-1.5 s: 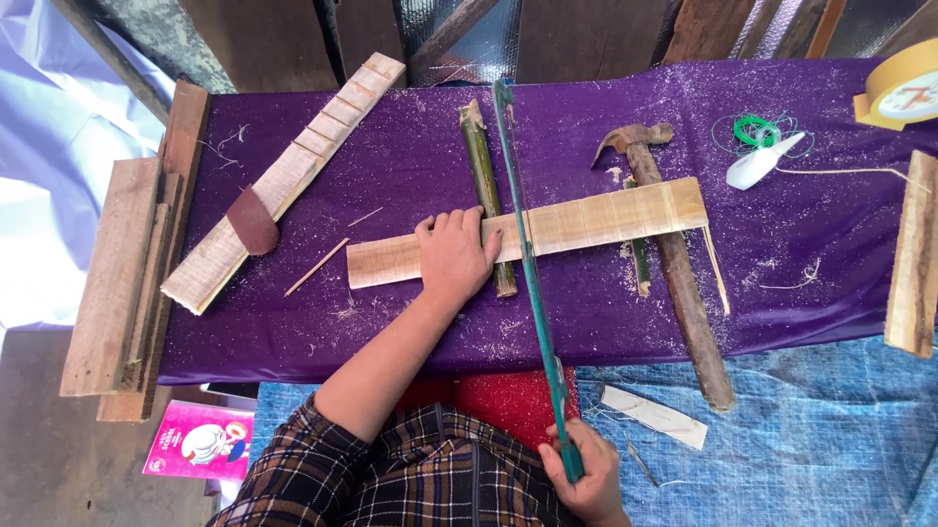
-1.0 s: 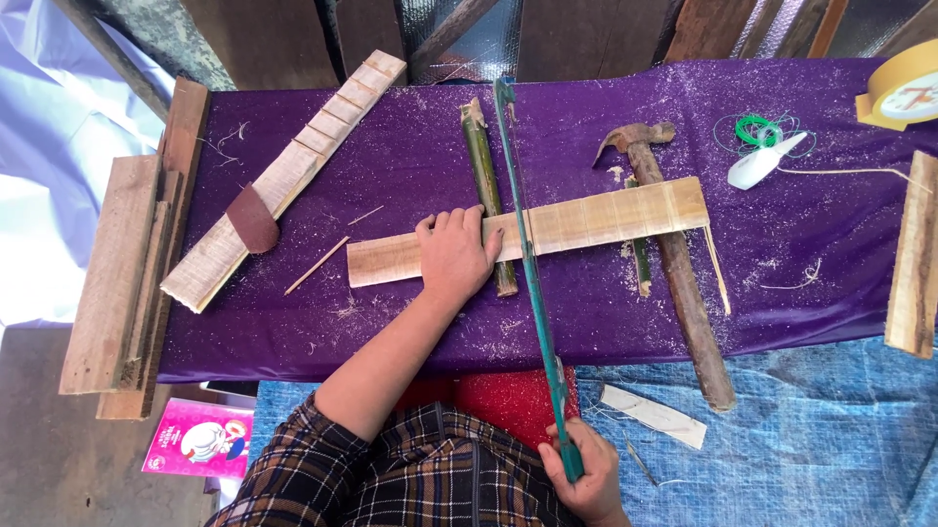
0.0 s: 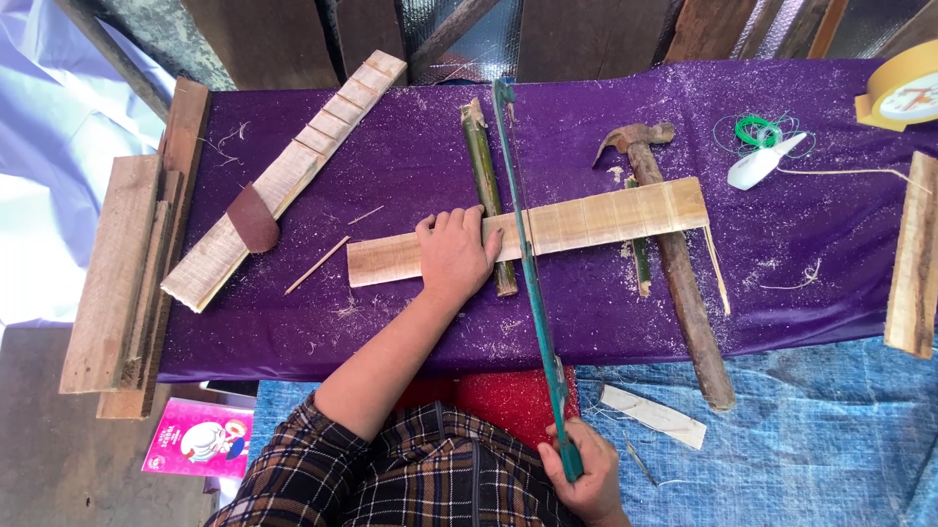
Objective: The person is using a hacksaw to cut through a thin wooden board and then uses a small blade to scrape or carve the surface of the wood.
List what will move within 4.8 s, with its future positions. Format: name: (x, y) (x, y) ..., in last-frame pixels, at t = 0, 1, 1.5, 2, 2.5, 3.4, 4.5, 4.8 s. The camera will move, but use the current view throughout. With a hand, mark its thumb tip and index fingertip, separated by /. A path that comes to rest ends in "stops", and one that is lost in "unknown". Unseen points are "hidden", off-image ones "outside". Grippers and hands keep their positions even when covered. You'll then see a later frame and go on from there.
teal hacksaw: (533, 293) (560, 289) (596, 291) (614, 312) (604, 311) (608, 292) (600, 295) (577, 239)
left hand: (498, 228)/(479, 213) (487, 225)/(480, 228) (473, 231)/(478, 231) (468, 228)/(469, 233) (503, 214)/(484, 181) (481, 214)/(475, 183) stops
right hand: (542, 447)/(546, 435) (555, 447)/(554, 431) (590, 447)/(589, 436) (643, 486)/(615, 468) (630, 478)/(598, 469) (662, 456)/(597, 447) (662, 481)/(595, 454) (620, 389)/(567, 390)

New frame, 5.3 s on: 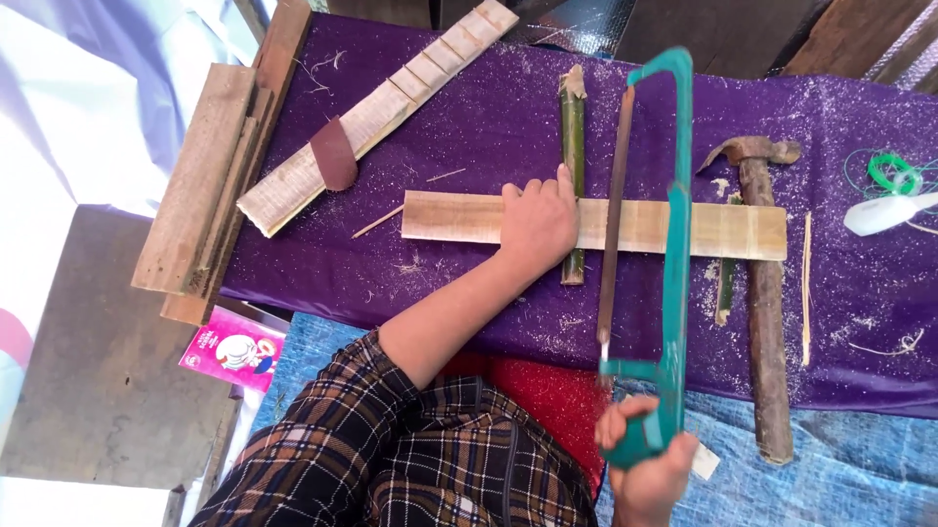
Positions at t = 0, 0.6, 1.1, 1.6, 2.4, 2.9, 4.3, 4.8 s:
teal hacksaw: (677, 261) (687, 185) (703, 264) (709, 287) (703, 188) (711, 314) (754, 304) (738, 310)
left hand: (562, 199)/(563, 166) (567, 207)/(564, 170) (571, 198)/(568, 169) (570, 198)/(568, 169) (570, 209)/(583, 166) (571, 208)/(573, 164) (578, 202)/(569, 161) (578, 205)/(588, 173)
right hand: (688, 430)/(620, 419) (703, 309)/(635, 308) (706, 464)/(639, 432) (723, 484)/(648, 448) (714, 328)/(651, 324) (739, 500)/(655, 472) (767, 500)/(675, 461) (755, 499)/(672, 469)

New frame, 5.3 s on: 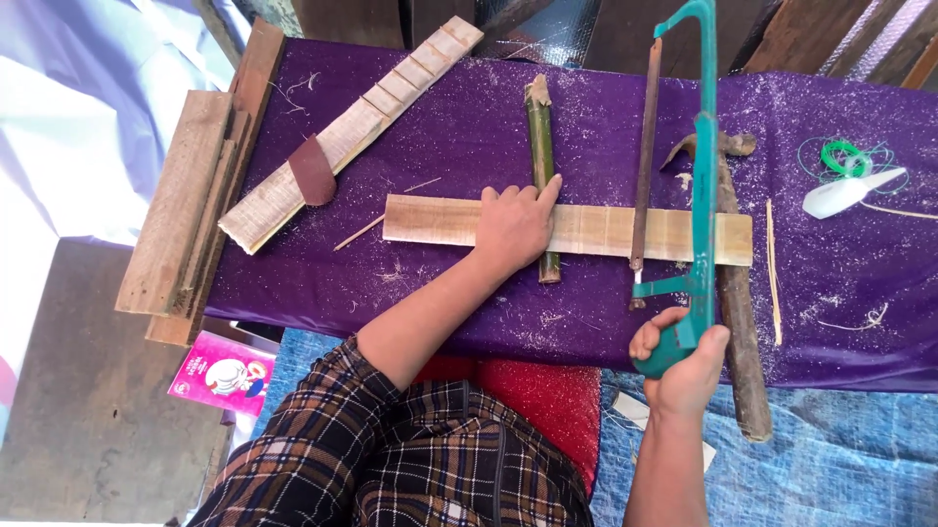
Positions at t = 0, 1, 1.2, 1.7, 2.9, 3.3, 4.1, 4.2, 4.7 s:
teal hacksaw: (705, 183) (720, 192) (728, 208) (774, 274) (748, 204) (757, 249) (728, 209) (717, 200) (607, 205)
thin smooth wooden board: (567, 228) (566, 227) (566, 228) (566, 231) (568, 229) (565, 247) (555, 223) stops
left hand: (548, 208)/(556, 179) (553, 205)/(556, 179) (549, 208)/(553, 184) (555, 206)/(556, 180) (553, 209)/(549, 205) (558, 211)/(546, 214) (614, 263)/(623, 205) stops
right hand: (723, 324)/(655, 322) (751, 325)/(675, 315) (753, 335)/(679, 324) (781, 462)/(692, 428) (770, 349)/(696, 340) (737, 421)/(669, 400) (707, 354)/(659, 347) (667, 342)/(651, 343) (568, 338)/(593, 332)

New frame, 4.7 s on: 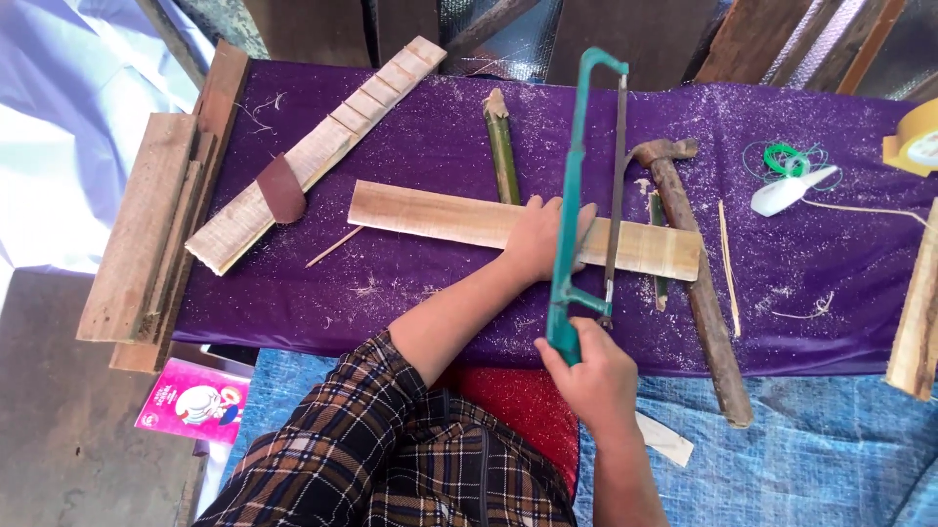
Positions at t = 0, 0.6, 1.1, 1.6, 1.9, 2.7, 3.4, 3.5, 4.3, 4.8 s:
teal hacksaw: (570, 208) (561, 226) (561, 226) (561, 226) (561, 226) (559, 187) (721, 259) (717, 272) (706, 300) (728, 291)
claw hammer with wooden handle: (699, 281) (692, 276) (671, 278) (654, 273) (641, 263) stops
left hand: (579, 262)/(584, 215) (582, 260)/(587, 208) (583, 259)/(590, 200) (580, 257)/(591, 196) (574, 253)/(588, 199) (578, 246)/(571, 222) stops
right hand: (542, 338)/(565, 331) (690, 346)/(734, 332) (651, 374)/(686, 340) (640, 361)/(668, 319) (617, 350)/(644, 317) (569, 300)/(581, 251) (697, 404)/(694, 372) (702, 411)/(686, 419) (654, 421)/(655, 388) (710, 430)/(683, 445)

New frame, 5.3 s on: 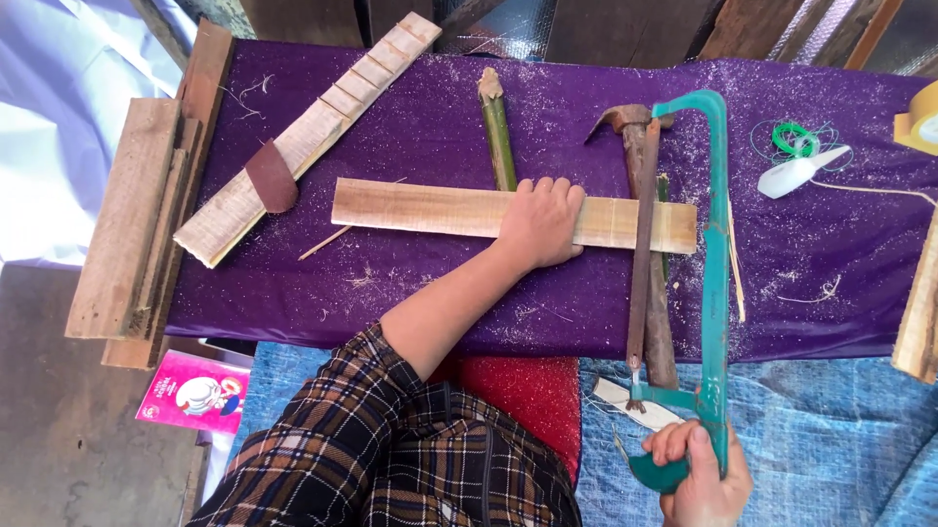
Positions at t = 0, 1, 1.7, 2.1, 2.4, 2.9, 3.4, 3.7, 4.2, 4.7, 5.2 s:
teal hacksaw: (715, 290) (708, 276) (752, 320) (747, 304) (728, 304) (736, 298) (725, 311) (727, 252) (727, 294) (727, 325) (724, 217)
left hand: (586, 250)/(567, 208) (570, 226)/(565, 211) (573, 228)/(568, 211) (584, 246)/(566, 207) (588, 248)/(573, 206) (583, 257)/(572, 206) (582, 239)/(582, 210) (586, 248)/(586, 209) (581, 239)/(577, 213) stops
right hand: (702, 424)/(681, 440) (692, 402)/(686, 402) (738, 455)/(728, 476) (739, 431)/(734, 436) (711, 441)/(726, 411) (715, 425)/(710, 421) (703, 441)/(706, 422) (696, 372)/(701, 356) (692, 422)/(692, 412) (704, 458)/(703, 444) (690, 337)/(701, 310)

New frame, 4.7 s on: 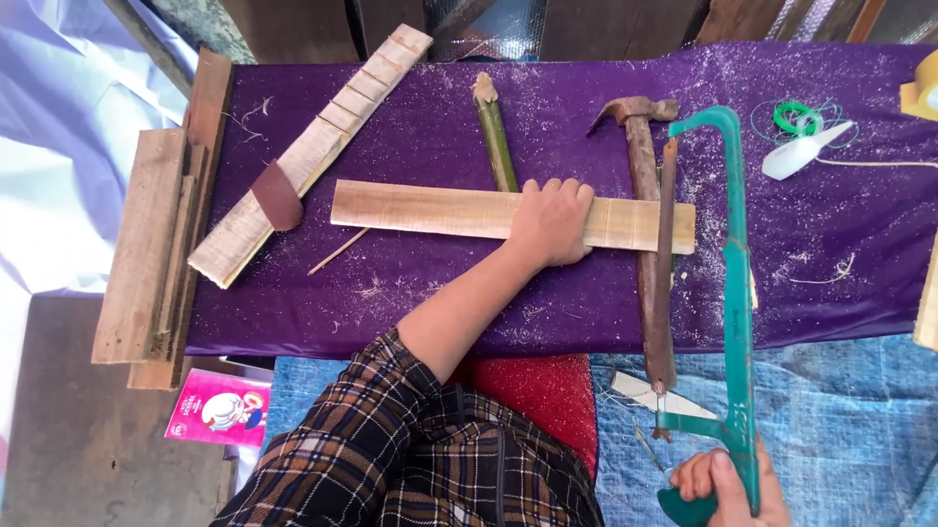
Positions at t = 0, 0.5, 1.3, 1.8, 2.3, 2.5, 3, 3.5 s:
teal hacksaw: (737, 312) (728, 203) (716, 300) (694, 266) (698, 246) (701, 301) (693, 201) (702, 304)
right hand: (721, 448)/(720, 434) (699, 326)/(709, 299) (705, 432)/(709, 413) (688, 399)/(705, 360) (680, 369)/(676, 363) (691, 438)/(700, 407) (671, 319)/(671, 318) (688, 441)/(689, 421)

